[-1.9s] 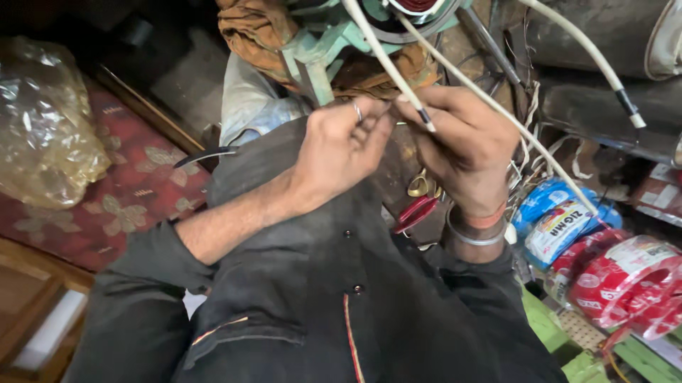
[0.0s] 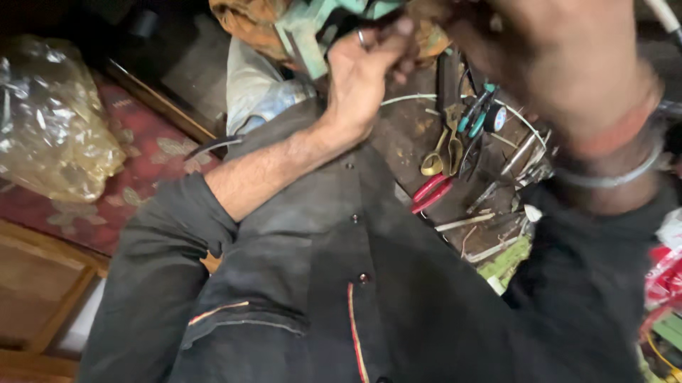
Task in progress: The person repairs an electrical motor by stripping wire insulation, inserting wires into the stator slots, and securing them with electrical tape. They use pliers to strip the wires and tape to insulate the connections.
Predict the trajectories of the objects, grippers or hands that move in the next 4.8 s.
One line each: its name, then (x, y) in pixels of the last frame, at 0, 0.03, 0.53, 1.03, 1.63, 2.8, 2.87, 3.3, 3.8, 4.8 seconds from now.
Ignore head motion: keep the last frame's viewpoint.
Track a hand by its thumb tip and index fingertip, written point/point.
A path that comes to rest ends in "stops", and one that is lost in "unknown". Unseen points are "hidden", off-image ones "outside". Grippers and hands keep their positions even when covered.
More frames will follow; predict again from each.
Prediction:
white sleeved lead wire with black tape: hidden hidden (397, 9) (397, 17) (397, 27) (400, 49) (398, 53) (395, 41) stops
white sleeved lead wire with black tape: (663, 13) (663, 13) (663, 13) (663, 13) (663, 13) (663, 13) (663, 13) (663, 13) (571, 3) (455, 37)
left hand: (405, 36)/(412, 42) (405, 42)/(409, 46) (391, 173)/(391, 163) (312, 13)/outside (293, 2)/outside (315, 1)/outside outside (306, 2)/outside outside (456, 152)/(460, 129)
right hand: (468, 46)/(480, 0) (468, 46)/(480, 0) (381, 35)/(393, 27) (377, 78)/(381, 75) (394, 135)/(399, 120) (396, 90)/(401, 63) (393, 97)/(397, 70) (405, 106)/(428, 80) (603, 90)/(599, 71) (430, 165)/(420, 158)

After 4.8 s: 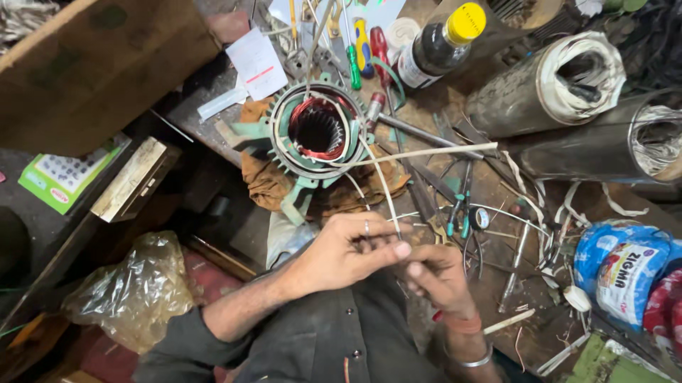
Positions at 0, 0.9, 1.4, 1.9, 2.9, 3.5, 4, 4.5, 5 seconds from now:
white sleeved lead wire with black tape: (382, 179) (411, 130) (406, 144) (400, 151) (421, 119) (422, 120) (411, 102) (451, 155) (454, 142)
left hand: (399, 251)/(403, 234) (363, 241)/(364, 232) (361, 244)/(348, 246) (362, 233)/(352, 250) (355, 189)/(364, 183) (369, 194)/(379, 193) (361, 196)/(372, 194) (351, 194)/(354, 188) (347, 199)/(356, 192)
right hand: (417, 266)/(408, 262) (379, 231)/(375, 227) (382, 230)/(378, 223) (375, 234)/(378, 228) (362, 158)/(362, 152) (367, 156)/(361, 163) (368, 162)/(373, 159) (352, 174)/(363, 174) (380, 171)/(395, 169)

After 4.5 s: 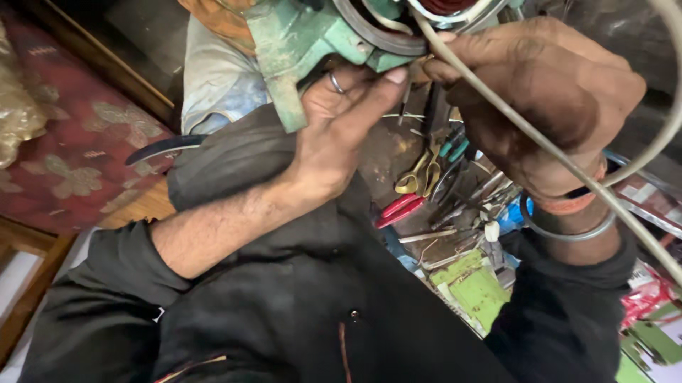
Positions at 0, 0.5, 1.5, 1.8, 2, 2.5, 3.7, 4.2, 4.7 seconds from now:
white sleeved lead wire with black tape: (663, 133) (664, 101) (474, 37) (484, 46) (455, 28) hidden hidden hidden (420, 77)
left hand: (395, 82)/(404, 71) (380, 83)/(395, 75) (388, 187)/(382, 179) (456, 142)/(524, 98) (438, 85)/(519, 56) (399, 64)/(475, 38) unknown
right hand: (452, 66)/(470, 75) (502, 85)/(531, 96) (408, 92)/(411, 83) (417, 123)/(415, 102) (409, 120)/(410, 110) (405, 152)/(407, 139) (421, 156)/(420, 145) (411, 158)/(426, 132) (383, 86)/(384, 80)

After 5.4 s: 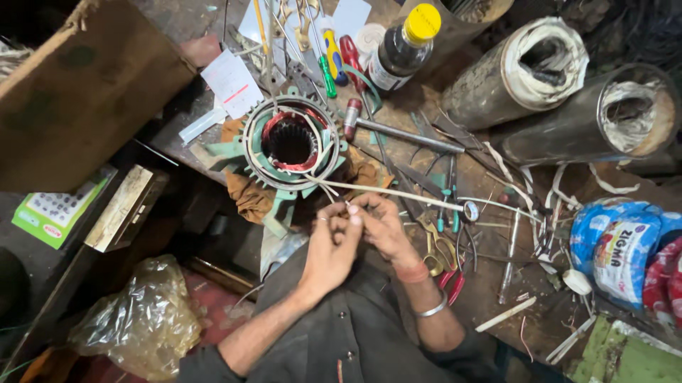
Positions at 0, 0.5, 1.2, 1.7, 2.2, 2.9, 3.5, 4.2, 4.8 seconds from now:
white sleeved lead wire with black tape: (327, 194) (327, 194) (327, 194) (329, 205) (330, 203) hidden hidden hidden (329, 215)
white sleeved lead wire with black tape: (332, 190) (332, 189) (343, 187) (337, 199) (334, 203) (335, 187) (337, 170) (319, 179) (332, 221)
right hand: (353, 208)/(351, 209) (355, 215)/(355, 216) (360, 200)/(364, 204) (355, 219)/(353, 219) (354, 224)/(348, 209) (334, 189)/(346, 182) (333, 184)/(345, 168) (332, 181)/(335, 168) (350, 240)/(354, 224)

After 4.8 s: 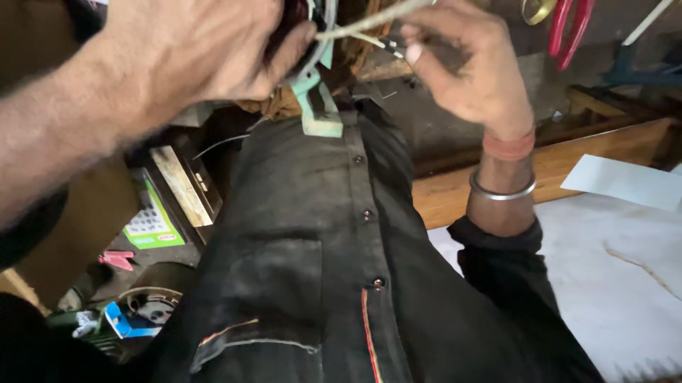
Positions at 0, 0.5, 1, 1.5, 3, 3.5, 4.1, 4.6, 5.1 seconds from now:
white sleeved lead wire with black tape: (368, 39) (356, 30) (367, 24) (361, 26) (352, 42) (350, 31) (338, 31) stops
white sleeved lead wire with black tape: (370, 38) (358, 28) (368, 21) (362, 22) (353, 38) (352, 27) (341, 28) stops
white sleeved lead wire: hidden hidden hidden hidden outside outside outside (275, 35) (374, 63)
left hand: (274, 34)/(233, 15) (253, 84)/(257, 50) (240, 119)/(248, 70) (252, 104)/(244, 83) (219, 112)/(233, 83) (202, 103)/(234, 75) (149, 25)/(108, 0) (211, 45)/(219, 26) (266, 75)/(257, 60)
right hand: (410, 45)/(403, 17) (390, 44)/(387, 30) (397, 32)/(387, 17) (405, 33)/(395, 17) (394, 42)/(388, 27) (395, 40)/(387, 20) (391, 109)/(393, 91) (314, 83)/(299, 42) (492, 73)/(482, 57)

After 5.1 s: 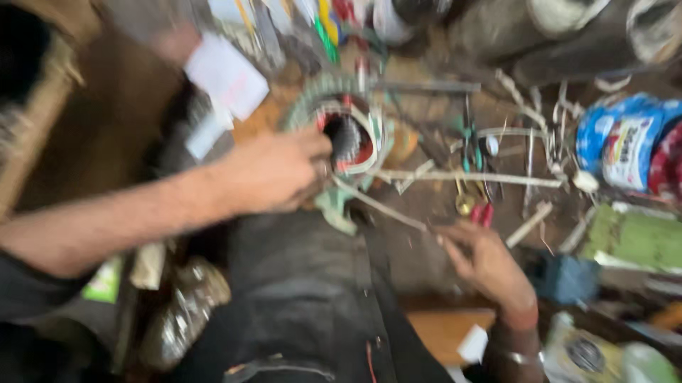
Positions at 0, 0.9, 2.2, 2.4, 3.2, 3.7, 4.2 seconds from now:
white sleeved lead wire: (378, 205) (381, 130) (337, 116) (338, 100) (386, 118) (402, 106) (405, 102)
left hand: (316, 185)/(314, 174) (403, 230)/(390, 212) (391, 156)/(398, 155) (394, 156)/(386, 164) (388, 158)/(392, 153) (391, 157)/(389, 149) (392, 156)/(384, 148)
right hand: (446, 239)/(441, 227) (397, 150)/(393, 149) (406, 150)/(395, 144) (394, 139)/(388, 134) (408, 137)/(419, 131) (422, 132)/(438, 132) (406, 136)/(422, 137)

